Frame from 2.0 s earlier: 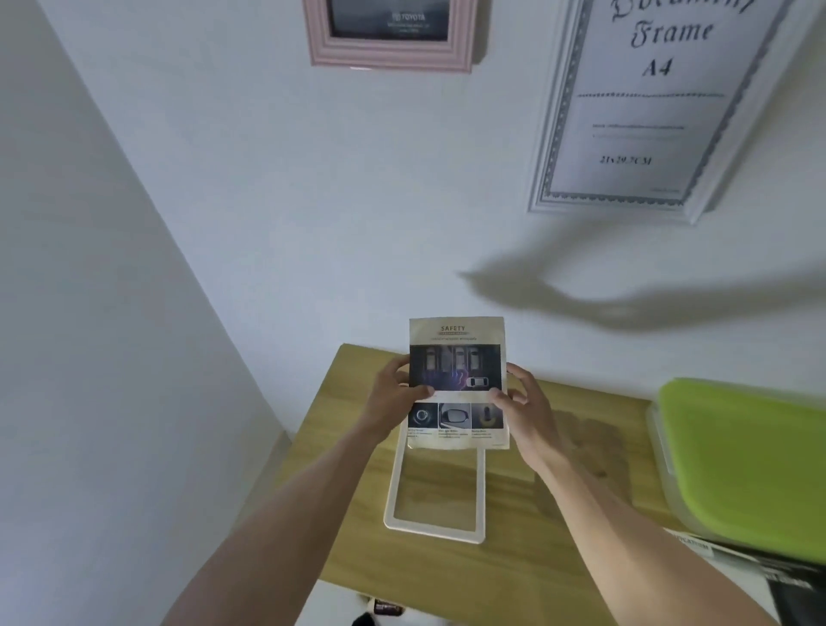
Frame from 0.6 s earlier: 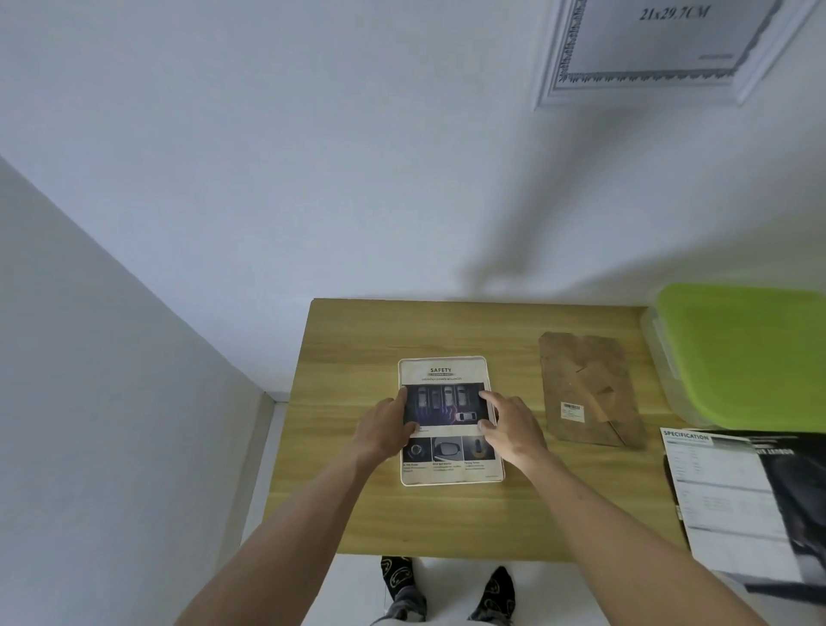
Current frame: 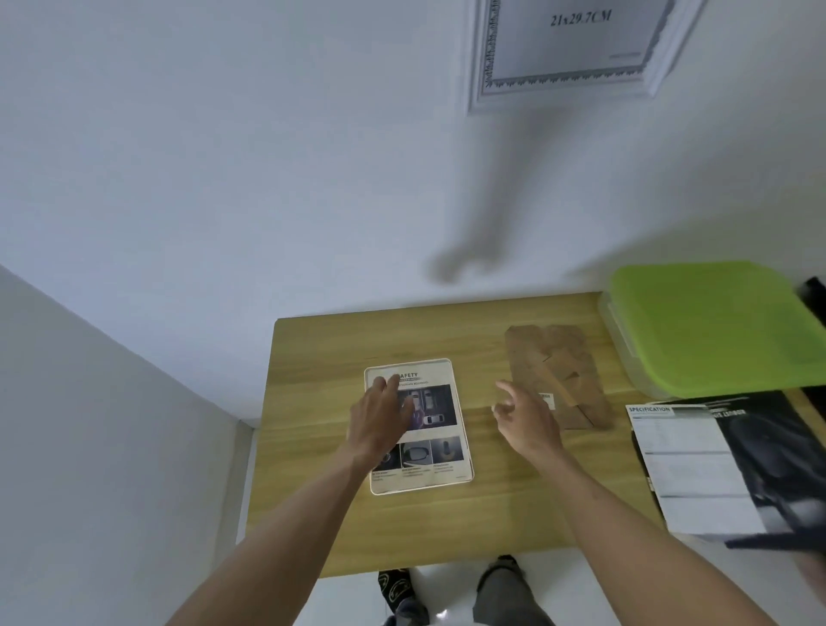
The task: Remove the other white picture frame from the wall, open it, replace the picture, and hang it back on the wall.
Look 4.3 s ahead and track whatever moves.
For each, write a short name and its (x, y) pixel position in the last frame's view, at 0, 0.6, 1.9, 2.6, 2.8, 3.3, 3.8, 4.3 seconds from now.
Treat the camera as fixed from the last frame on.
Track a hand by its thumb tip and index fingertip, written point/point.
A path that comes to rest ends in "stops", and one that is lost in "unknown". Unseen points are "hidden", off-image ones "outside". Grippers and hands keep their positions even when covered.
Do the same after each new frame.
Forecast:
small white picture frame: (418, 427) (418, 427) (418, 427) (418, 427) (418, 427) (418, 427) (419, 428) (464, 383)
brown frame backing board: (558, 376) (556, 376) (418, 425) (419, 429) (419, 429) (419, 427) (419, 428) (464, 384)
left hand: (409, 394)/(397, 376) (545, 384)/(515, 368) (377, 462)/(374, 420) (387, 457)/(379, 441) (386, 465)/(395, 382) (386, 462)/(396, 370) (389, 432)/(384, 420) (431, 404)/(432, 374)
right hand: (497, 405)/(498, 381) (590, 392)/(602, 369) (459, 452)/(466, 417) (457, 444)/(456, 406) (455, 445)/(432, 372) (455, 446)/(428, 371) (456, 430)/(458, 406) (496, 374)/(496, 360)

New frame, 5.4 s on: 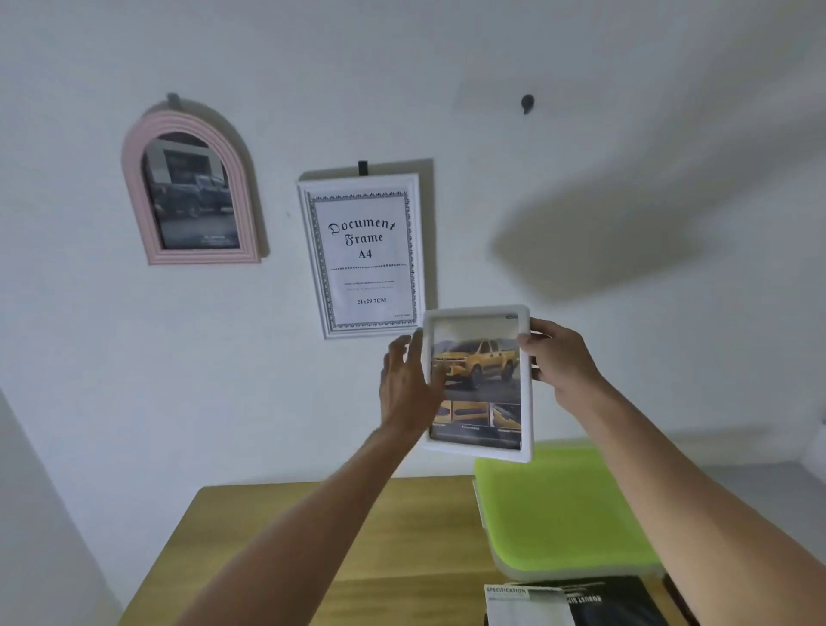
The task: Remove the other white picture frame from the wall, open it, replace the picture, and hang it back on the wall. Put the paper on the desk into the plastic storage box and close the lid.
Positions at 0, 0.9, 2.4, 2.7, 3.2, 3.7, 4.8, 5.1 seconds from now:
car brochure picture: (476, 383) (523, 191) (525, 181) (528, 178) (528, 178) hidden hidden hidden
small white picture frame: (476, 383) (523, 191) (524, 181) (527, 178) (527, 178) hidden hidden hidden
green plastic lid: (565, 509) (565, 509) (565, 509) (565, 509) (565, 509) (559, 513) (486, 500) (411, 523)
left hand: (443, 364)/(420, 333) (482, 154)/(480, 134) (492, 151)/(476, 146) (487, 152)/(467, 132) (506, 342)/(492, 337) (515, 508)/(498, 516) (432, 514)/(407, 496) (348, 543)/(329, 526)
right hand: (522, 343)/(513, 327) (569, 157)/(576, 133) (569, 151)/(580, 137) (581, 164)/(593, 146) (574, 348)/(580, 337) (627, 494)/(648, 499) (550, 502)/(564, 489) (469, 515)/(488, 506)

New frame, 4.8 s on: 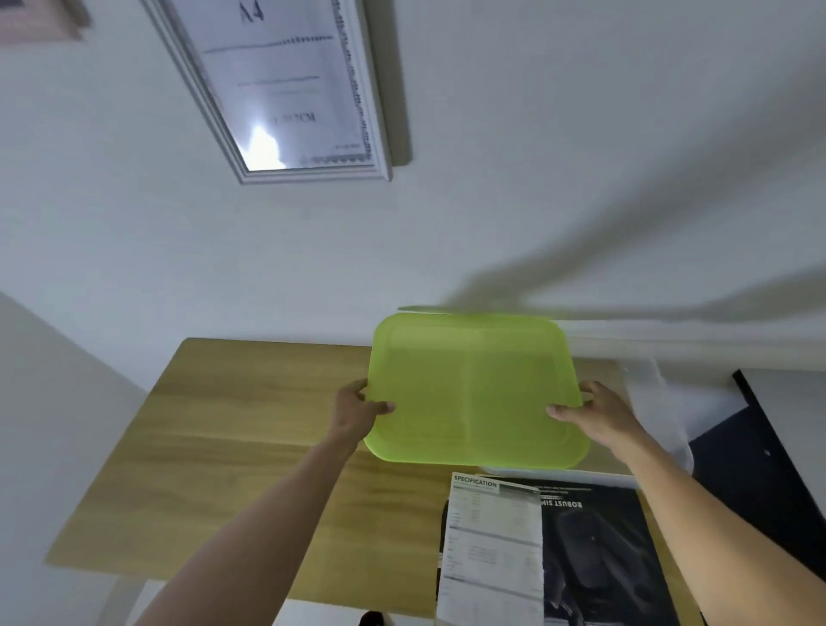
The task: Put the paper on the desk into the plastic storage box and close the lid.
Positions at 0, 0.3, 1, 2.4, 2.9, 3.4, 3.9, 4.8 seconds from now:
green plastic lid: (474, 388) (374, 402) (333, 419) (340, 420) stops
stack of brochure papers: (547, 558) (547, 558) (547, 558) (556, 565) (564, 572) (562, 583) (556, 563) (570, 400)
left hand: (393, 411)/(371, 384) (297, 429)/(284, 405) (265, 443)/(250, 425) (481, 569)/(444, 546) (478, 569)/(472, 546) (463, 593)/(465, 549) (445, 566)/(442, 511) (494, 406)/(500, 380)
right hand: (544, 415)/(569, 396) (438, 416)/(468, 403) (399, 455)/(426, 417) (613, 586)/(663, 550) (627, 599)/(675, 565) outside/(667, 582) outside/(691, 589) (645, 421)/(656, 392)

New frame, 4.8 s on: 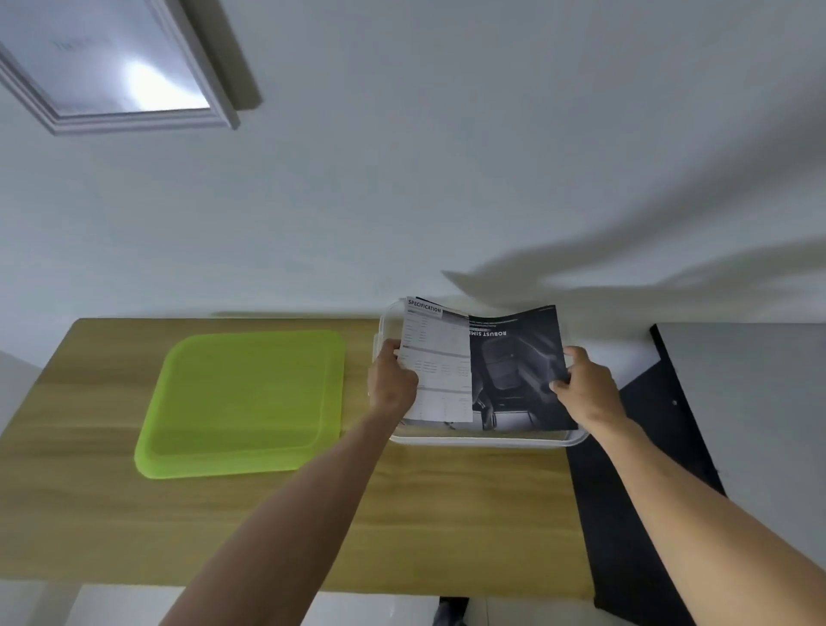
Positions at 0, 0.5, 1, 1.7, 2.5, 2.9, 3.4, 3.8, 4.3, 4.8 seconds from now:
green plastic lid: (245, 401) (245, 401) (245, 401) (245, 401) (233, 397) (284, 372) (461, 379) (474, 379) stops
stack of brochure papers: (480, 368) (474, 384) (465, 387) stops
left hand: (398, 379)/(407, 351) (405, 386)/(402, 350) (363, 398)/(364, 369) (237, 383)/(217, 375) (153, 407)/(136, 405) (193, 377)/(179, 373) (374, 372)/(364, 370) (393, 373)/(367, 368) (391, 379)/(371, 384) (391, 381)/(381, 331)
right hand: (550, 385)/(563, 355) (549, 377)/(553, 380) (572, 386)/(578, 369) (362, 343)/(366, 323) (294, 397)/(322, 386) (360, 371)/(380, 364) (544, 383)/(551, 382) (557, 383)/(564, 385) (546, 382)/(566, 382) (536, 390)/(536, 339)

